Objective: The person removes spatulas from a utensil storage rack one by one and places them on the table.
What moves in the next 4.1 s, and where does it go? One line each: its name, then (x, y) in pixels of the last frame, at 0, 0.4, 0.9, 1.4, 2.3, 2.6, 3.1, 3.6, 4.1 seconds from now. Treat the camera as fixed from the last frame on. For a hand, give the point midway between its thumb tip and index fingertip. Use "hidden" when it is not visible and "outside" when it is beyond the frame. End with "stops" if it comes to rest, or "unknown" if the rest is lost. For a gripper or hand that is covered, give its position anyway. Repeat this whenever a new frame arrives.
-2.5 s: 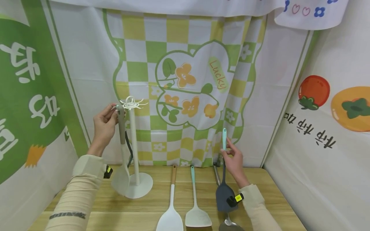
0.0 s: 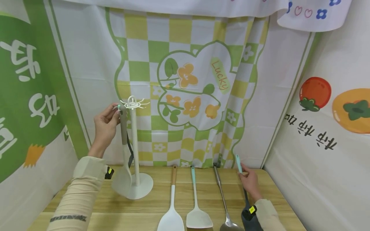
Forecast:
right hand: (234, 166) (234, 169) (234, 173) (234, 176) (232, 183) (222, 169) (177, 124) (144, 104) (138, 107)

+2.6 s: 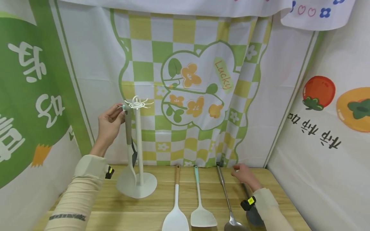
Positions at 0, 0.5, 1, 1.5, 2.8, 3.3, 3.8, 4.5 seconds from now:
dark spatula with mint handle: (134, 148) (134, 148) (134, 148) (134, 148) (118, 140) (111, 141) (107, 148) (104, 174)
left hand: (122, 108) (121, 108) (122, 109) (122, 110) (111, 112) (105, 112) (102, 116) (104, 133)
right hand: (225, 168) (180, 124) (148, 104) (142, 107) stops

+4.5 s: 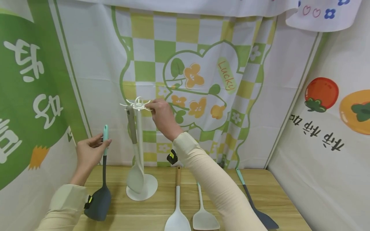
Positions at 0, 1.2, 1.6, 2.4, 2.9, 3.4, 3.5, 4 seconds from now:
dark spatula with mint handle: (104, 176) (105, 192) (106, 193) (108, 193) (110, 194) stops
left hand: (104, 135) (112, 154) (114, 155) (116, 158) (117, 161) (118, 162) stops

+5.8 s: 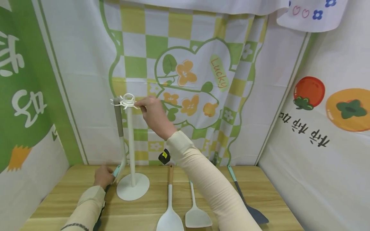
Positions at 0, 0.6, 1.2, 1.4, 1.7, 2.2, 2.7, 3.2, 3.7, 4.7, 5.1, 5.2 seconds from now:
dark spatula with mint handle: (105, 195) (107, 195) (110, 196) (108, 202) stops
pale spatula with grey handle: (122, 141) (122, 141) (122, 141) (122, 141) (122, 141) (125, 142) (124, 143) (124, 143) (121, 143) (119, 144) (114, 145) (112, 144)
left hand: (110, 173) (109, 173) (107, 170) (107, 159) (110, 139) (115, 123) (117, 122) (117, 122) (114, 121) (110, 119) (105, 119) (104, 119)

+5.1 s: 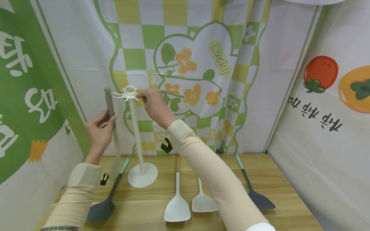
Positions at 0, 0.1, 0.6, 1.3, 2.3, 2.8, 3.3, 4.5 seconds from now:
pale spatula with grey handle: (116, 136) (114, 136) (111, 140) (99, 152) (92, 144) (92, 146) (93, 150) (91, 159)
left hand: (109, 112) (108, 113) (107, 116) (101, 125) (92, 139) (91, 143) (91, 146) (91, 158)

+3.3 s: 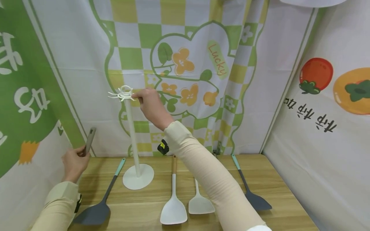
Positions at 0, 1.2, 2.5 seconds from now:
pale spatula with grey handle: (87, 151) (85, 160) hidden
left hand: (85, 148) (85, 159) unknown

